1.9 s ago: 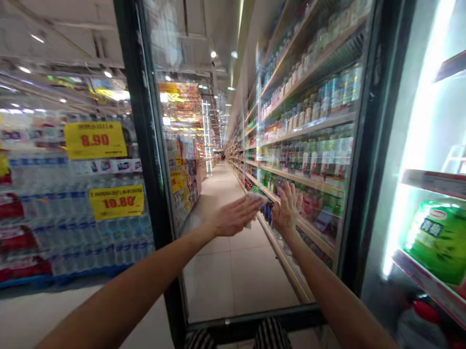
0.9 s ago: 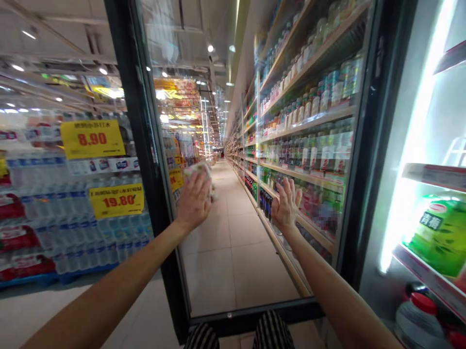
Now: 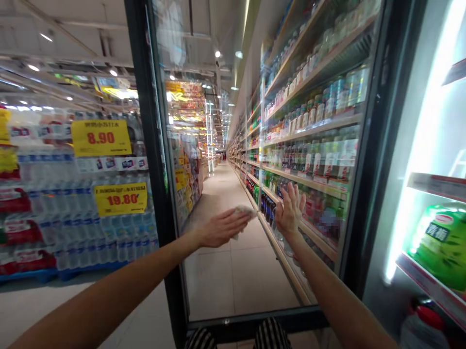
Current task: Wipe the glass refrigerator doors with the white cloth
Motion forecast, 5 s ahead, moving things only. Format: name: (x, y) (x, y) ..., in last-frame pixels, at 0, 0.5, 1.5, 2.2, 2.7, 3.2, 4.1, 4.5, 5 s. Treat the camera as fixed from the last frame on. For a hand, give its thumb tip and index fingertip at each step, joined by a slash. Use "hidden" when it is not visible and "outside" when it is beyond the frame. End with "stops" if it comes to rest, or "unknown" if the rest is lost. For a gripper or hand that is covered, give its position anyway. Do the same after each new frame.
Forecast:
white cloth: (244, 216) (259, 197) (258, 187) (282, 188) (309, 192) (318, 193) (324, 199) (323, 203) (316, 204)
left hand: (231, 223)/(248, 216) (253, 210)/(268, 199) (250, 215)/(250, 187) stops
right hand: (279, 203)/(280, 189) (280, 203)/(282, 189) (244, 205)/(244, 188) (276, 204)/(276, 189) (298, 203)/(300, 188) (302, 202)/(310, 189) (307, 209)/(316, 196) (306, 215)/(315, 201) (301, 217)/(308, 203)

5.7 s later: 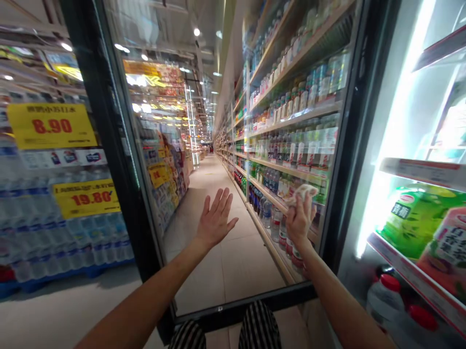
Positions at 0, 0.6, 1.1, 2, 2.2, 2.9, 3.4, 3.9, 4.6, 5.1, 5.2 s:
white cloth: (303, 195) (285, 197) (258, 206) (249, 215) (287, 203) (238, 232) (230, 237) (229, 222) (181, 249) (202, 200) (222, 179)
left hand: (236, 218)/(232, 195) (236, 218)/(232, 196) (236, 218)/(232, 197) (236, 222)/(232, 201) (229, 230)/(229, 210) (212, 244)/(211, 225) (208, 248)/(209, 228) (188, 259)/(184, 238) (169, 262)/(159, 243) (176, 241)/(165, 222) (183, 235)/(174, 215)
right hand: (289, 208)/(293, 194) (276, 214)/(277, 199) (262, 221)/(256, 208) (254, 230)/(247, 218) (273, 219)/(278, 204) (241, 249)/(232, 236) (234, 253)/(224, 243) (227, 239)/(219, 229) (191, 253)/(177, 251) (206, 217)/(195, 208) (220, 204)/(214, 191)

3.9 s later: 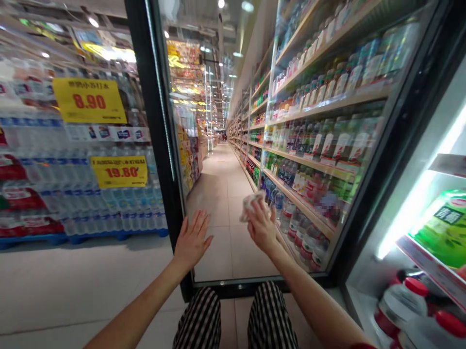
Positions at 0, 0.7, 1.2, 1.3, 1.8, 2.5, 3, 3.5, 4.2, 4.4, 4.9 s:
white cloth: (253, 205) (207, 222) (230, 180) (252, 160) (270, 177) (350, 185) (344, 170) (304, 156) (360, 128) (285, 136) (267, 130)
left hand: (213, 233)/(211, 213) (198, 232)/(192, 213) (205, 214)/(199, 195) (212, 210)/(208, 189) (245, 196)/(248, 177) (250, 197)/(252, 176) (251, 196)/(252, 176) (251, 194)/(253, 175) (240, 148)/(237, 120) unknown
right hand: (249, 219)/(243, 209) (216, 227)/(205, 223) (233, 196)/(224, 186) (248, 185)/(243, 171) (270, 194)/(263, 183) (333, 194)/(343, 181) (330, 183)/(338, 168) (303, 172)/(301, 157) (341, 140)/(351, 124) (290, 157)/(283, 144) (269, 149)/(275, 121)

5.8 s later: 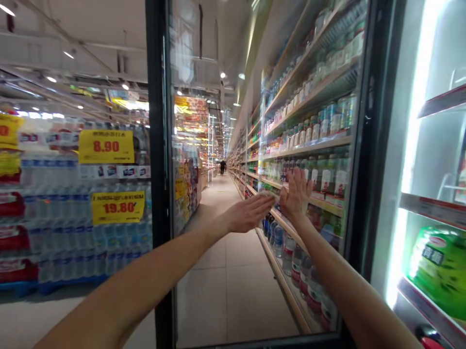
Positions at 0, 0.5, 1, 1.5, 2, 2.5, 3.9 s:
white cloth: (267, 202) (243, 182) (232, 176) (221, 170) (239, 199) (255, 213) (255, 174)
left hand: (255, 205)/(270, 192) (234, 193)/(246, 181) unknown

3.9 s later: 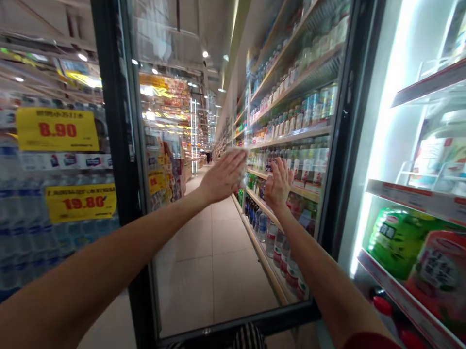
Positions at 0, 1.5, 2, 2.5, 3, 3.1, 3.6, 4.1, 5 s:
white cloth: (236, 163) (236, 169) (233, 163) (239, 172) (317, 173) (289, 172) (272, 166) (252, 179) (264, 193)
left hand: (240, 186)/(248, 167) (237, 194)/(249, 177) (237, 192)/(244, 172) (236, 193)/(232, 164) (227, 197)/(225, 171) (227, 197)/(225, 171) unknown
right hand: (270, 178)/(271, 163) (272, 179)/(271, 164) (272, 179)/(271, 163) (234, 190)/(234, 171) (303, 180)/(312, 167) (282, 184)/(288, 169) (268, 182)/(271, 167) (258, 190)/(256, 176) (270, 206)/(268, 192)

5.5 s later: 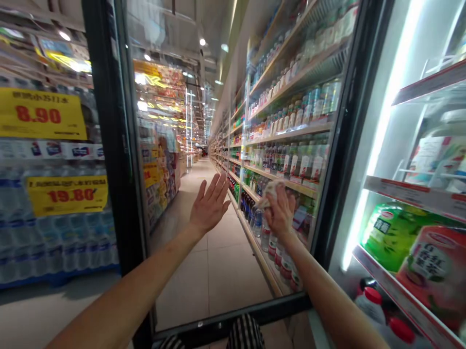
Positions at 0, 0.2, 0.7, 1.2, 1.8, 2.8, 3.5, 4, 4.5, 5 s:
white cloth: (272, 193) (290, 190) (272, 192) (266, 198) (310, 200) (296, 202) (288, 204) (291, 206) (276, 203) (255, 216)
left hand: (228, 201)/(231, 181) (229, 203)/(230, 181) (234, 208)/(229, 182) stops
right hand: (269, 207)/(268, 194) (278, 203)/(284, 189) (269, 205)/(272, 190) (271, 212)/(271, 198) (294, 209)/(300, 196) (284, 214)/(290, 200) (276, 220)/(279, 205) (275, 221)/(280, 207) (263, 221)/(267, 205) (257, 231)/(256, 216)

